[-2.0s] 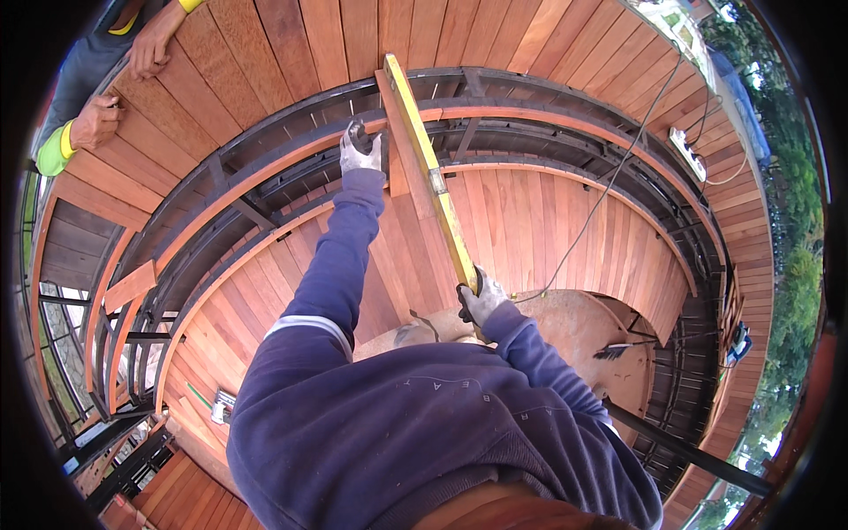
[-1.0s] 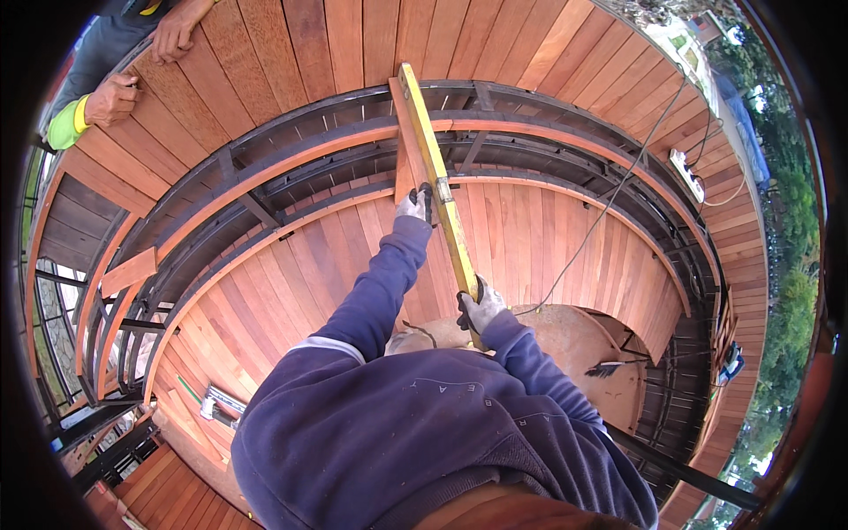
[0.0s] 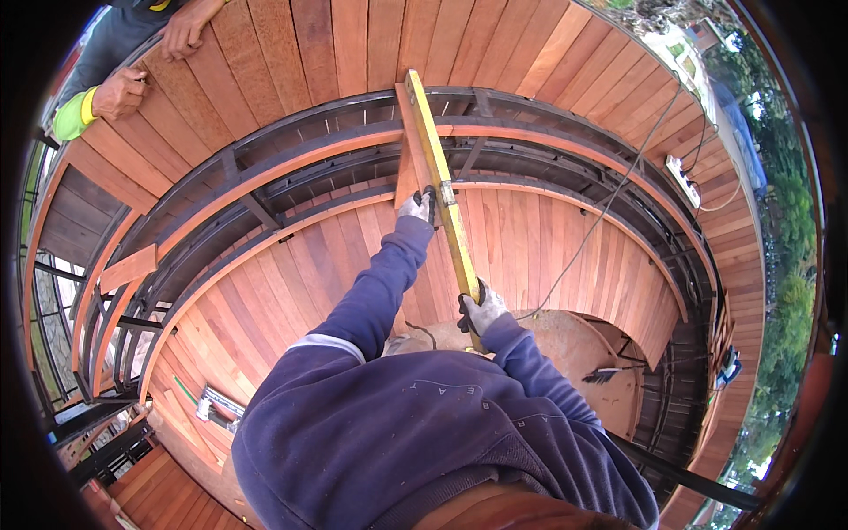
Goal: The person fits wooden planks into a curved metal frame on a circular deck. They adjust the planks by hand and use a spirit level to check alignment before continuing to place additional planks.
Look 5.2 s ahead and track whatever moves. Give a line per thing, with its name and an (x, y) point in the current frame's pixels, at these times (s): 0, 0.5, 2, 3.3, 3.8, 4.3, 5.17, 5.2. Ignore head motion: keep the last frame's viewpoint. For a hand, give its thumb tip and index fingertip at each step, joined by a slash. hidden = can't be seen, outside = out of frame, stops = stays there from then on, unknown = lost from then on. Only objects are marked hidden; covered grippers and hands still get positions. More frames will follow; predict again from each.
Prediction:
yellow spirit level: (447, 192) (447, 190) (451, 192) (478, 190) (533, 262) (511, 303) (502, 311) (502, 312)
short reddish wooden plank: (416, 150) (417, 148) (421, 150) (422, 154) (361, 166) (366, 319) (358, 419) (360, 422)
left hand: (426, 194)/(427, 196) (425, 190)/(430, 199) (430, 191)/(433, 202) (419, 194)/(423, 193) (364, 232)/(363, 227) (373, 356)/(361, 359) (372, 433)/(360, 439) (373, 436)/(362, 441)
right hand: (461, 297)/(467, 280) (464, 296)/(469, 279) (468, 297)/(473, 282) (486, 298)/(489, 278) (535, 351)/(550, 326) (526, 376)/(535, 358) (513, 370)/(514, 363) (511, 370)/(513, 364)

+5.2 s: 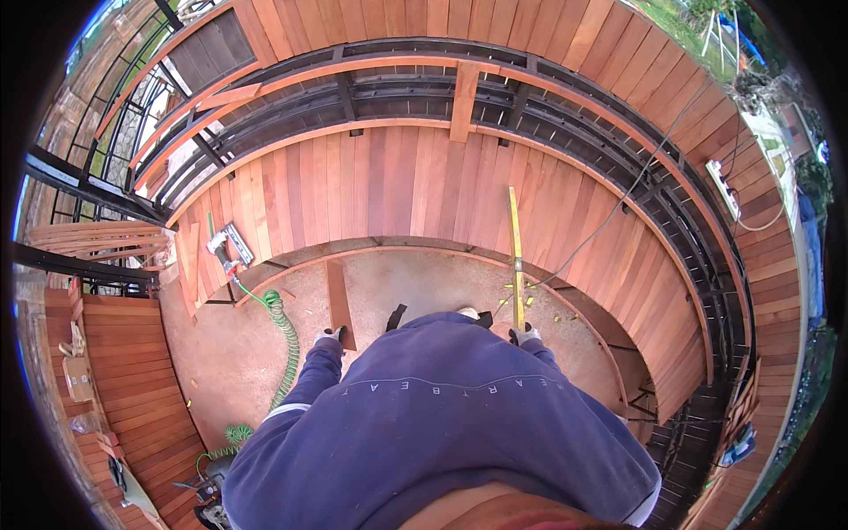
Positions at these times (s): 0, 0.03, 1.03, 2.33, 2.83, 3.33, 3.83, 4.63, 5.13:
yellow spirit level: (518, 261) (517, 262) (496, 276) (501, 304) (483, 294) (485, 289) (497, 295) (571, 247) (578, 232)
short reddish wooden plank: (339, 302) (338, 306) (338, 355) (378, 316) (444, 327) (464, 323) (482, 338) (543, 272) (535, 250)
left hand: (344, 328)/(331, 333) (344, 330)/(331, 335) (337, 365)/(328, 366) (357, 309)/(354, 311) (420, 319)/(418, 316) (427, 357)/(429, 347) (405, 332)/(410, 330) (349, 341)/(348, 335) (348, 350)/(348, 352)
right hand: (510, 329)/(514, 326) (508, 328)/(512, 325) (471, 342)/(473, 340) (449, 324)/(448, 332) (428, 313)/(432, 324) (424, 325)/(419, 321) (463, 347)/(480, 348) (510, 273)/(523, 291) (512, 249)/(521, 265)

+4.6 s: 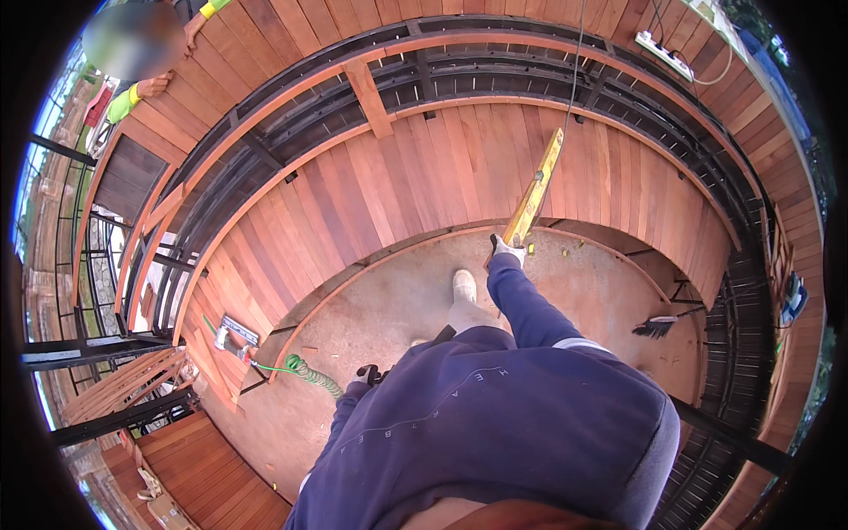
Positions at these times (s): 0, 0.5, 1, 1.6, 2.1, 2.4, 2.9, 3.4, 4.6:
yellow spirit level: (537, 185) (540, 165) (532, 172) (525, 173) stops
short reddish wooden plank: (521, 223) (506, 202) stops
left hand: (377, 370)/(375, 365) (379, 380)/(381, 381) (396, 377)/(399, 377) (402, 432)/(393, 414) (404, 421)/(401, 402) (404, 425)/(402, 406) (400, 433)/(399, 415) (399, 437)/(398, 421) (405, 436)/(405, 421)
right hand: (493, 237)/(515, 246) (486, 211)/(503, 221) (489, 218)/(492, 225) (509, 346)/(510, 334) (521, 372)/(511, 356) (513, 373)/(502, 357) (505, 374)/(491, 362) unknown

